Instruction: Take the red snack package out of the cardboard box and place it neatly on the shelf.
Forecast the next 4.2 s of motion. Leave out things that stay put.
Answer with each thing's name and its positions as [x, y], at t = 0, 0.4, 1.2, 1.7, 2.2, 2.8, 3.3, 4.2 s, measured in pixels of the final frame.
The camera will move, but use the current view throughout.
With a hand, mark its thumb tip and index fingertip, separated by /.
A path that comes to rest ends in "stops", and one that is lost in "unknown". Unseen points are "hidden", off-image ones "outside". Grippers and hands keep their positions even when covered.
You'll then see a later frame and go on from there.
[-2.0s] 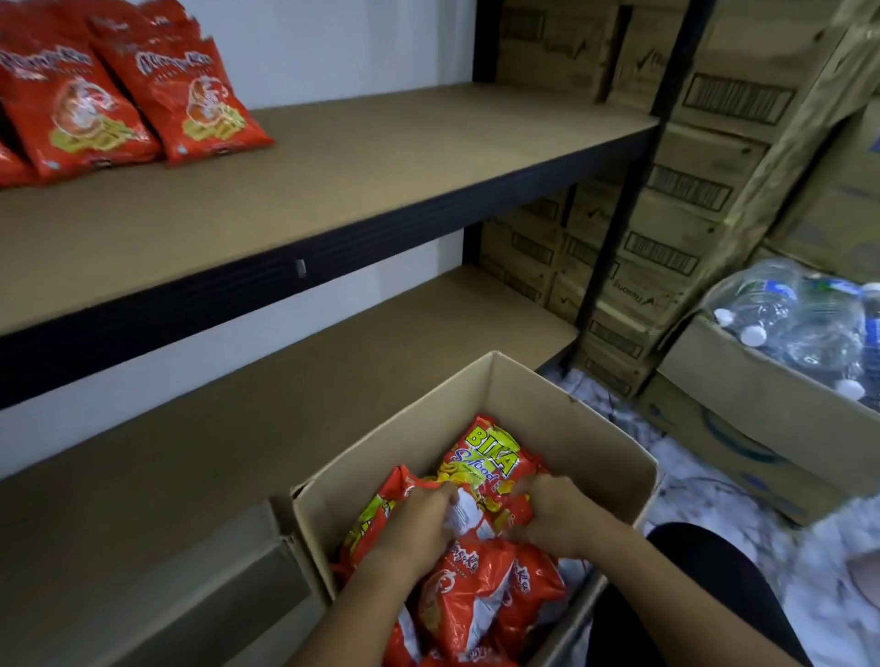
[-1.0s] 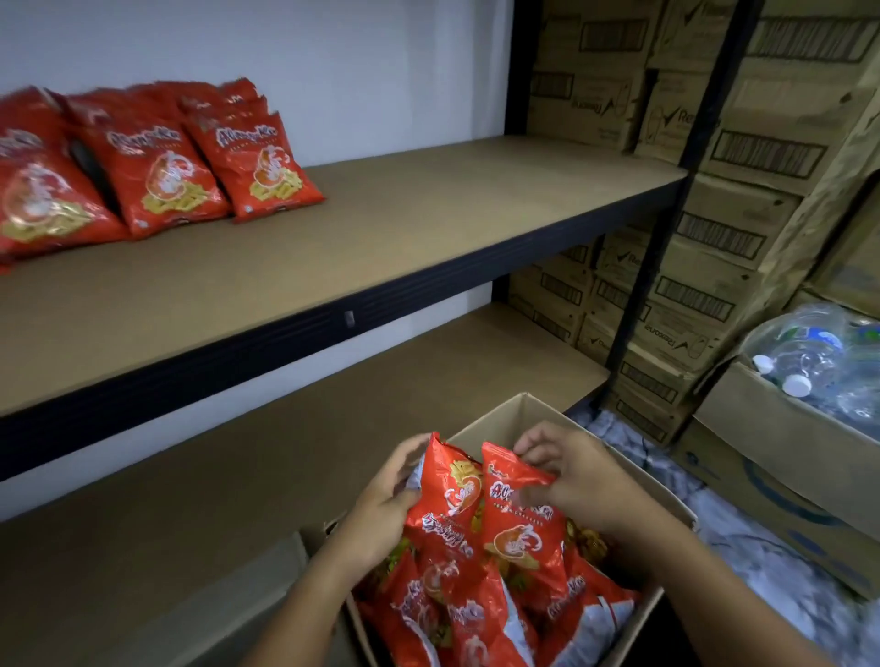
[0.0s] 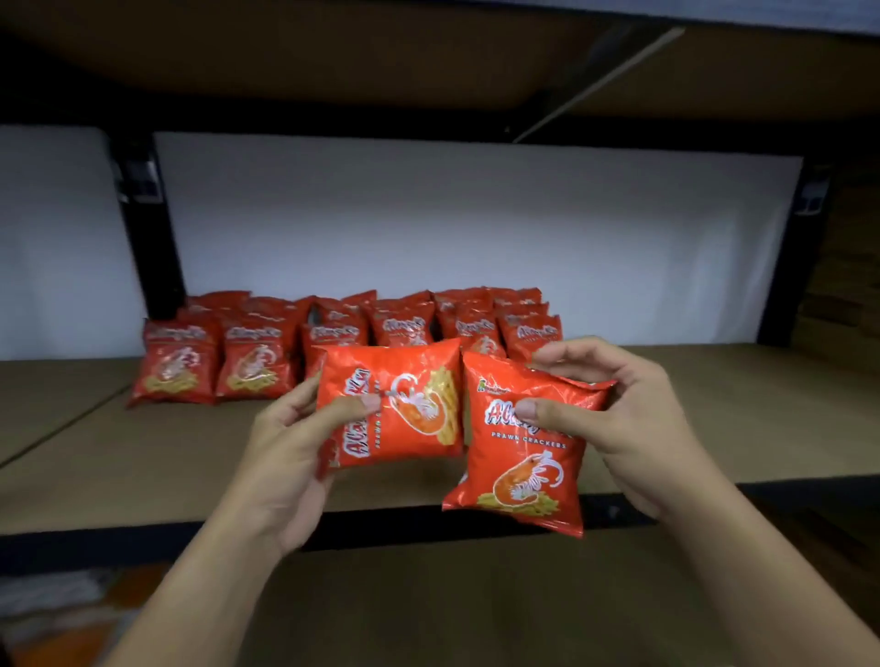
red prawn cracker packet: [392, 403] [212, 364] [166, 380] [187, 383] [175, 379] [159, 383] stops
red prawn cracker packet: [525, 443] [340, 396] [233, 377] [238, 378] [245, 378] stops
left hand: [389, 412]/[373, 372] [183, 336]/[167, 316] [153, 338]/[172, 329] [168, 342]/[179, 335] [176, 329]/[181, 312] [524, 456]/[526, 450] outside outside
right hand: [530, 420]/[539, 366] [340, 361]/[353, 327] [242, 344]/[245, 330] [247, 346]/[262, 331] [269, 343]/[282, 322] [538, 463]/[536, 456] outside outside

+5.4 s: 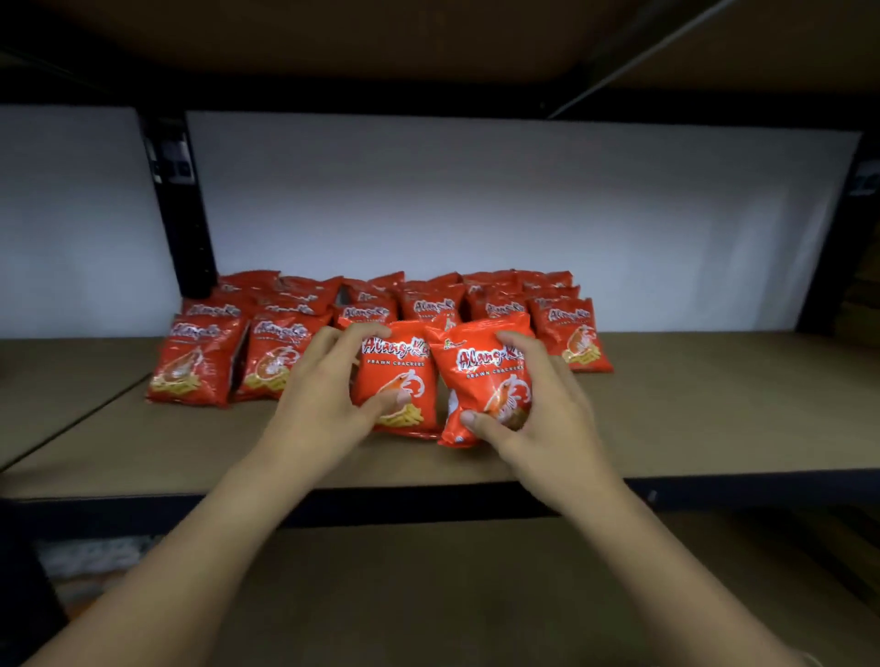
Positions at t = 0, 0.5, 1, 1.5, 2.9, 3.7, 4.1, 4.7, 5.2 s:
red prawn cracker packet: [396, 378] [378, 360] [376, 358] [375, 352] [365, 357] stops
red prawn cracker packet: [487, 381] [440, 347] stops
red prawn cracker packet: hidden hidden hidden hidden outside [693, 595] [572, 418] [515, 351] [510, 350]
red prawn cracker packet: hidden hidden hidden hidden outside [849, 662] [699, 444] [581, 356] [573, 353]
left hand: [410, 396]/[392, 331] [364, 356]/[355, 304] [362, 363]/[354, 308] [396, 359]/[384, 311] outside [744, 582]/[721, 544] [612, 385]/[590, 355] [523, 317]/[532, 298] [544, 348]/[513, 305]
right hand: [463, 414]/[501, 332] [419, 372]/[451, 313] [412, 363]/[452, 309] [441, 392]/[479, 329] outside outside [773, 407]/[755, 364] [615, 320]/[599, 302] [571, 351]/[590, 297]

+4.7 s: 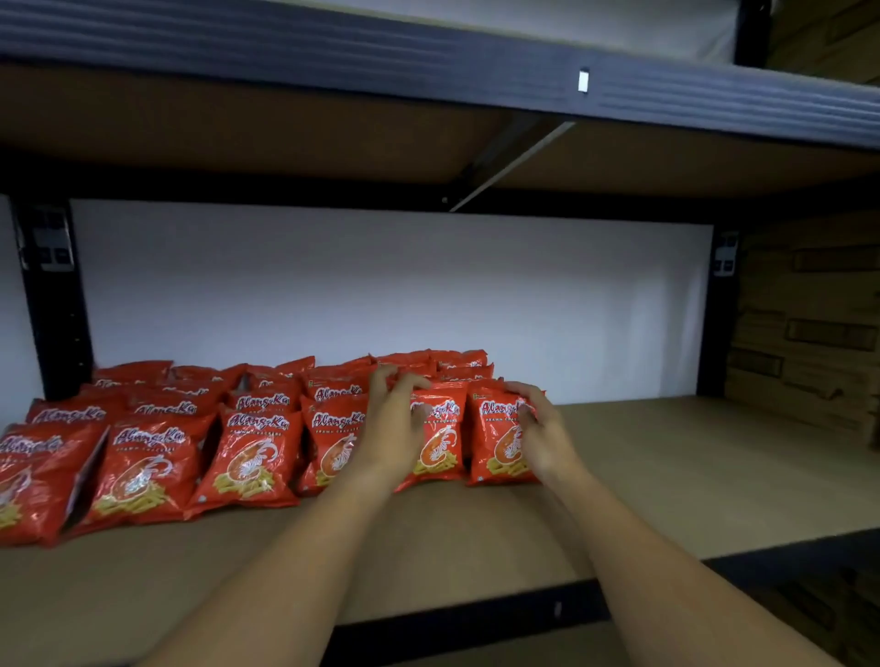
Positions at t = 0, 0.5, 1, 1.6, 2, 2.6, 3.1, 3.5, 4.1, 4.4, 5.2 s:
red prawn cracker packet: [433, 435] [430, 432] [431, 436] [421, 418] stops
red prawn cracker packet: [502, 435] [494, 429] [495, 435] [499, 416] stops
red prawn cracker packet: outside outside outside outside outside outside outside outside [432, 478] [427, 470] [429, 465]
red prawn cracker packet: outside outside outside outside outside outside outside outside [526, 476] [504, 459] [517, 468]
left hand: [424, 406]/[433, 386] [449, 438]/[420, 391] [451, 444]/[432, 388] outside/[655, 650] outside outside outside outside [451, 484]/[408, 427] [437, 469]/[406, 421] [458, 492]/[444, 454]
right hand: [519, 402]/[502, 385] [479, 438]/[493, 380] [482, 446]/[501, 384] outside/[703, 634] outside outside outside outside [510, 465]/[548, 416] [484, 444]/[525, 410] [537, 484]/[553, 444]

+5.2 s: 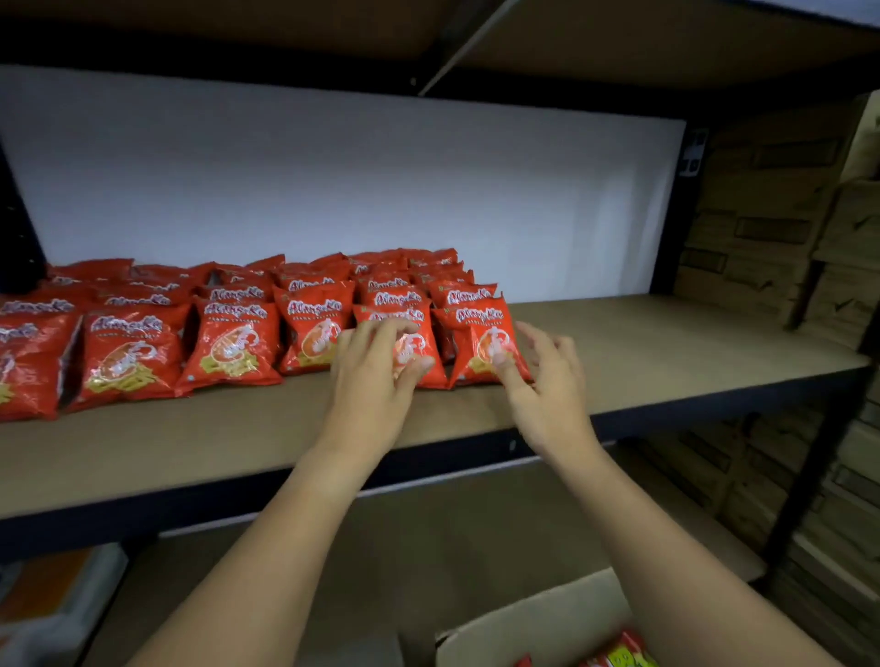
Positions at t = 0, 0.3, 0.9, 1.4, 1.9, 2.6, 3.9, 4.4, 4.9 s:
red prawn cracker packet: hidden hidden outside outside [496, 609] [217, 364] [232, 352] [234, 356] [237, 358]
red prawn cracker packet: outside outside outside outside [599, 652] [362, 364] [325, 340] [317, 342] [325, 346]
left hand: [430, 358]/[417, 327] [508, 482]/[500, 465] outside outside [498, 610]/[477, 567] [217, 334]/[173, 278] [237, 364]/[209, 296] stops
right hand: [499, 351]/[515, 320] [546, 476]/[552, 436] outside outside [616, 648]/[617, 634] [397, 354]/[391, 321] [373, 359]/[334, 307] [308, 362]/[323, 283] [339, 357]/[330, 289]

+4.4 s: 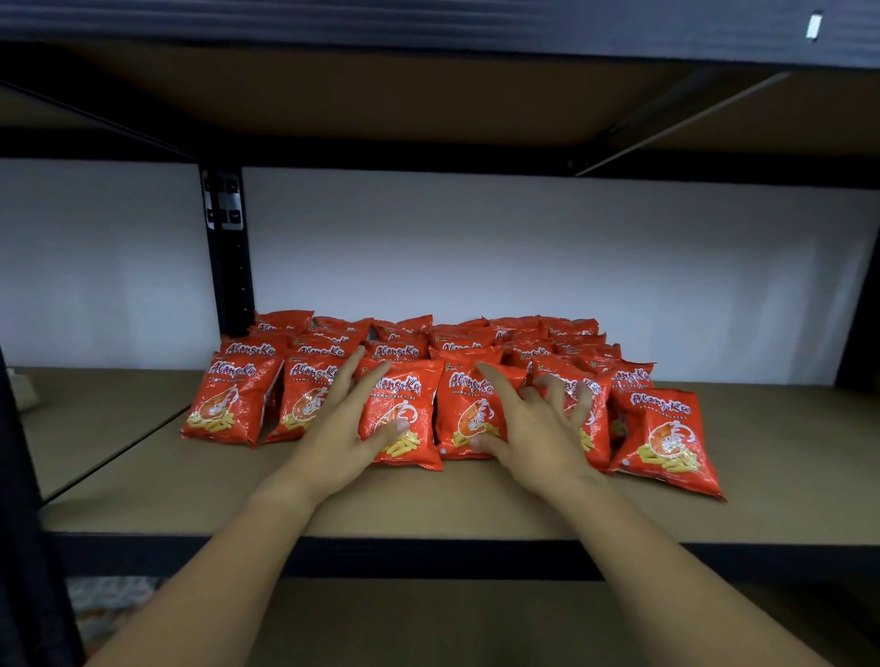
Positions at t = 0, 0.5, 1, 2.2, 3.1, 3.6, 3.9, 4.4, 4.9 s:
red prawn cracker packet: hidden hidden hidden outside [609, 645] [336, 435] [282, 418] [290, 399] [299, 400]
left hand: [406, 421]/[390, 357] [405, 421]/[391, 358] [501, 450]/[489, 392] outside [506, 592]/[508, 528] [263, 432]/[262, 386] [232, 421]/[232, 379] [236, 424]/[236, 375] [240, 422]/[233, 371]
right hand: [466, 428]/[488, 353] [497, 427]/[495, 360] [560, 487]/[559, 418] outside [614, 614]/[618, 595] [343, 393]/[392, 388] [288, 379]/[311, 353] [273, 423]/[326, 352] [267, 430]/[325, 358]

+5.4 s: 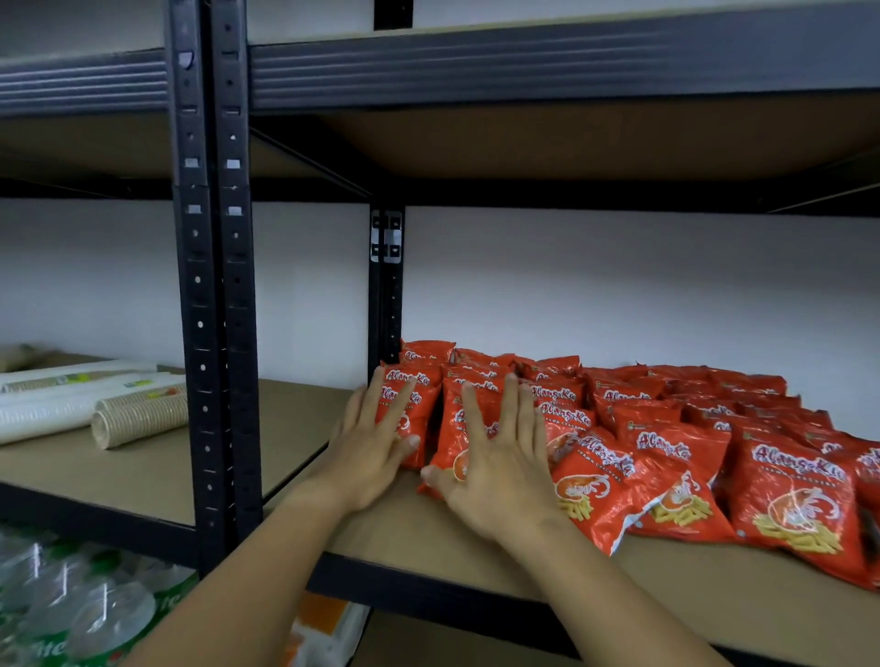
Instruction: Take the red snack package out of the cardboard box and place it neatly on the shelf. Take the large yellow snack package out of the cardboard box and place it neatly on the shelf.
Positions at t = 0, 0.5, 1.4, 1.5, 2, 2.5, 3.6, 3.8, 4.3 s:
left hand: [418, 433]/[409, 376] [427, 426]/[421, 372] [579, 473]/[579, 452] [679, 526]/[679, 513] outside outside outside outside outside
right hand: [423, 457]/[473, 371] [413, 468]/[434, 386] [596, 532]/[591, 484] [704, 582]/[695, 544] outside outside outside outside outside

